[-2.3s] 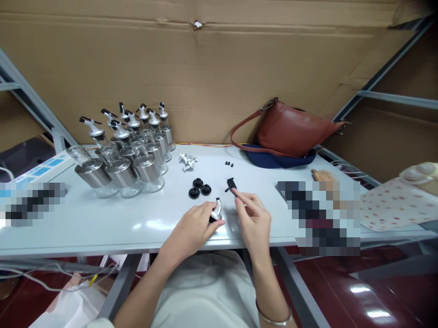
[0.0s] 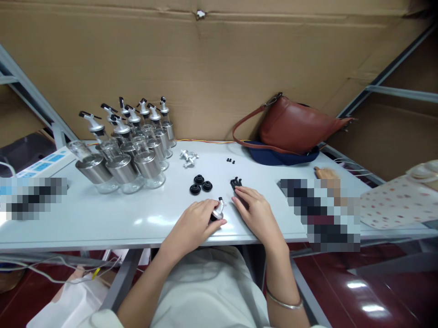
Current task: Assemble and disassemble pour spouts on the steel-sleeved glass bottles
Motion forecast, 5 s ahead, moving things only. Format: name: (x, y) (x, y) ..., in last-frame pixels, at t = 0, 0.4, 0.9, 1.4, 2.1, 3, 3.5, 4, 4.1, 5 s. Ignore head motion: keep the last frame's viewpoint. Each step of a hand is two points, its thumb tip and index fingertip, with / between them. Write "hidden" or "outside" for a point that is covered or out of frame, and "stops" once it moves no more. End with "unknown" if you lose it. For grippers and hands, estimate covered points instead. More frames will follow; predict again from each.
silver pour spout body: (218, 210) (219, 210) (216, 208) (213, 199) (212, 200) (215, 202) (217, 202) (210, 197) (210, 197) (212, 200)
small black spout tip cap: (220, 199) (221, 199) (220, 197) (220, 196) (221, 200) (224, 200) (225, 199) (233, 173) (234, 165) (231, 159)
black round spout stopper: (214, 218) (215, 218) hidden hidden (206, 201) (207, 205) (208, 207) (202, 204) (203, 204) (206, 208)
left hand: (224, 221)/(220, 212) (225, 221)/(221, 211) (218, 216)/(220, 209) (210, 205)/(214, 191) (208, 205)/(208, 197) (215, 210)/(216, 202) (215, 206)/(213, 205) (211, 204)/(207, 201) stops
right hand: (233, 198)/(231, 191) (234, 198)/(231, 190) (222, 201)/(211, 199) (222, 201)/(213, 196) (224, 200)/(221, 202) (226, 201)/(228, 203) (228, 200)/(228, 204) (237, 172)/(234, 171) (238, 164)/(236, 162) (234, 163)/(230, 161)

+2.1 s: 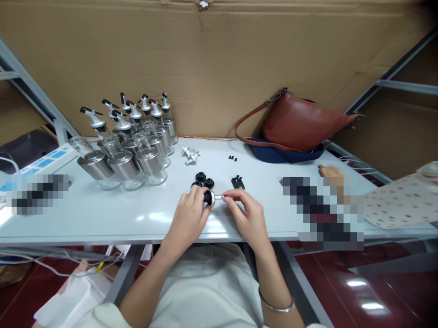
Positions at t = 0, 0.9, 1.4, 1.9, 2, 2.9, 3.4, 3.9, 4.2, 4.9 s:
small black spout tip cap: (223, 197) (227, 197) (227, 196) (237, 169) (237, 161) (234, 156) (232, 155) (230, 155) (230, 156) (234, 162)
black round spout stopper: (207, 198) (209, 203) (210, 204) (204, 201) (204, 201) (207, 205) stops
left hand: (209, 202)/(210, 195) (217, 207)/(217, 199) (217, 203)/(215, 202) (213, 201)/(209, 198) (213, 201)/(209, 198) (215, 203)/(210, 200) stops
right hand: (226, 198)/(223, 200) (228, 198)/(230, 201) (230, 198)/(230, 201) (239, 169)/(237, 168) (240, 161)/(239, 159) (236, 161)/(232, 158) (232, 159)/(229, 157) (231, 155)/(227, 155) (232, 160)/(226, 158) (233, 158)/(232, 158)

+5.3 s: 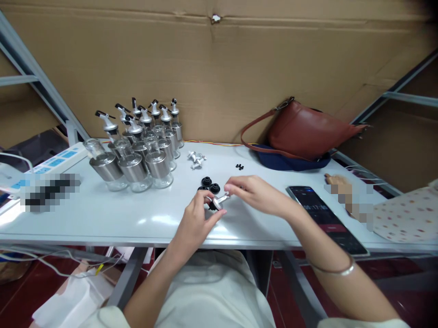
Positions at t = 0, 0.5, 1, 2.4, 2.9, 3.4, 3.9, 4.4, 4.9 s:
silver pour spout body: (220, 200) (230, 203) (232, 206) (226, 214) (229, 215) (234, 213) (254, 197) (237, 167) (212, 164)
black round spout stopper: (211, 205) (223, 202) (223, 205) (217, 210) (221, 212) (225, 211) (199, 192) (211, 201) (210, 200)
left hand: (221, 210)/(214, 198) (220, 208)/(222, 201) (223, 208)/(224, 201) (210, 201)/(214, 207) (214, 204)/(215, 206) (219, 207)/(217, 205) (199, 195)/(197, 191) (206, 202)/(211, 200) (207, 203)/(213, 203)
right hand: (225, 186)/(230, 197) (235, 196)/(234, 218) (233, 201)/(233, 217) (227, 216)/(218, 211) (233, 215)/(229, 220) (239, 208)/(244, 233) (260, 197)/(251, 210) (240, 174)/(240, 171) (218, 165)/(217, 164)

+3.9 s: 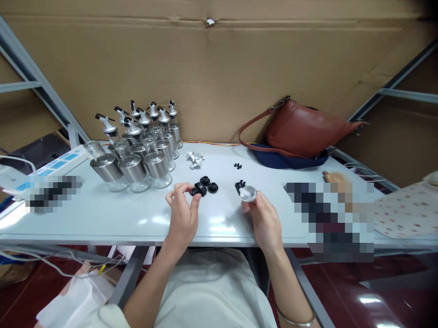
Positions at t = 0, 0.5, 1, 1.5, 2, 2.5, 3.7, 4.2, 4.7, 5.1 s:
steel-sleeved glass bottle: (140, 151) (140, 151) (140, 151) (140, 151) (140, 151) (140, 151) (140, 151) (125, 160) (95, 178) (129, 171)
steel-sleeved glass bottle: (133, 169) (133, 169) (133, 169) (133, 169) (133, 169) (133, 169) (133, 169) (133, 169) (133, 169) (135, 157)
silver pour spout body: (248, 194) (231, 165) (209, 164) stops
black round spout stopper: (196, 190) (209, 200) stops
silver pour spout with black stopper: (133, 129) (133, 129) (133, 129) (133, 129) (133, 129) (133, 129) (132, 128) (102, 129) (11, 133) (103, 142)
black spout lever: (128, 121) (128, 121) (128, 121) (128, 121) (128, 121) (128, 121) (127, 120) (89, 117) outside (90, 131)
left hand: (196, 194)/(194, 190) (204, 201)/(209, 199) (205, 201)/(211, 201) (204, 202)/(207, 194) (205, 202)/(206, 188) (203, 197)/(207, 189) (136, 128)/(130, 131) unknown
right hand: (256, 195)/(248, 207) (236, 173)/(236, 170) (216, 164)/(215, 164) (216, 166)/(209, 167) (215, 186)/(206, 178) (228, 209)/(219, 206) (242, 215)/(243, 222) (245, 216)/(241, 224) (243, 218)/(237, 226) (242, 218)/(236, 226)

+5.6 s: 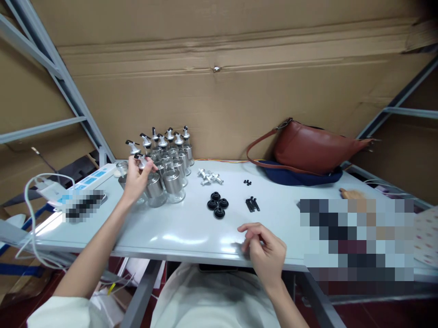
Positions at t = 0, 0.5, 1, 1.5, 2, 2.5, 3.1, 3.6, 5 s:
steel-sleeved glass bottle: (154, 187) (178, 221) (238, 236) (240, 237) (240, 239) (241, 236) (241, 237) (243, 238) (153, 185)
silver pour spout with black stopper: (141, 163) (168, 193) (243, 210) (244, 208) (243, 212) (247, 214) (246, 211) (251, 212) (239, 212)
black spout lever: (139, 157) (165, 183) (245, 198) (245, 198) (246, 200) (252, 202) (249, 198) (254, 199) (244, 201)
left hand: (152, 161)/(146, 161) (175, 200)/(176, 189) (250, 224)/(244, 197) (247, 217)/(248, 197) (250, 224)/(249, 207) (256, 229)/(251, 203) (255, 226)/(251, 203) (255, 225)/(257, 211) (149, 165)/(146, 158)
right hand: (254, 235)/(248, 243) (257, 230)/(253, 237) (265, 231)/(257, 206) (247, 222)/(236, 198) (251, 227)/(236, 199) (262, 225)/(239, 199) (256, 219)/(245, 204) (254, 220)/(247, 206) (240, 215)/(233, 206)

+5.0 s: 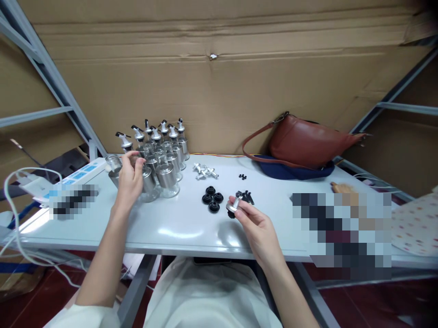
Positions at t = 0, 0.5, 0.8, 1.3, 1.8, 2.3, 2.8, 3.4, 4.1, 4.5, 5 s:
silver pour spout with black stopper: (233, 206) (229, 212) (229, 214) (231, 218) (231, 219) (228, 222) (227, 217) (231, 220) stops
black spout lever: (239, 195) (229, 199) (228, 202) (231, 205) (231, 207) (246, 207) (259, 184) (255, 201) (252, 198) (253, 198) (255, 200)
left hand: (141, 159)/(138, 152) (231, 229)/(226, 209) (232, 222)/(230, 215) (232, 226)/(237, 218) (228, 229)/(236, 220) (224, 229)/(231, 227) (227, 225)/(230, 218) (236, 229)/(232, 221) (237, 233)/(232, 221) (239, 233)/(234, 221) (230, 228)/(234, 224)
right hand: (234, 209)/(228, 201) (228, 215)/(223, 207) (234, 213)/(222, 210) (236, 212)/(228, 201) (238, 214)/(228, 203) (253, 207)/(242, 206) (263, 188)/(260, 189) (260, 203)/(257, 206) (252, 207)/(243, 201) (247, 210)/(241, 205) (241, 207)/(230, 205)

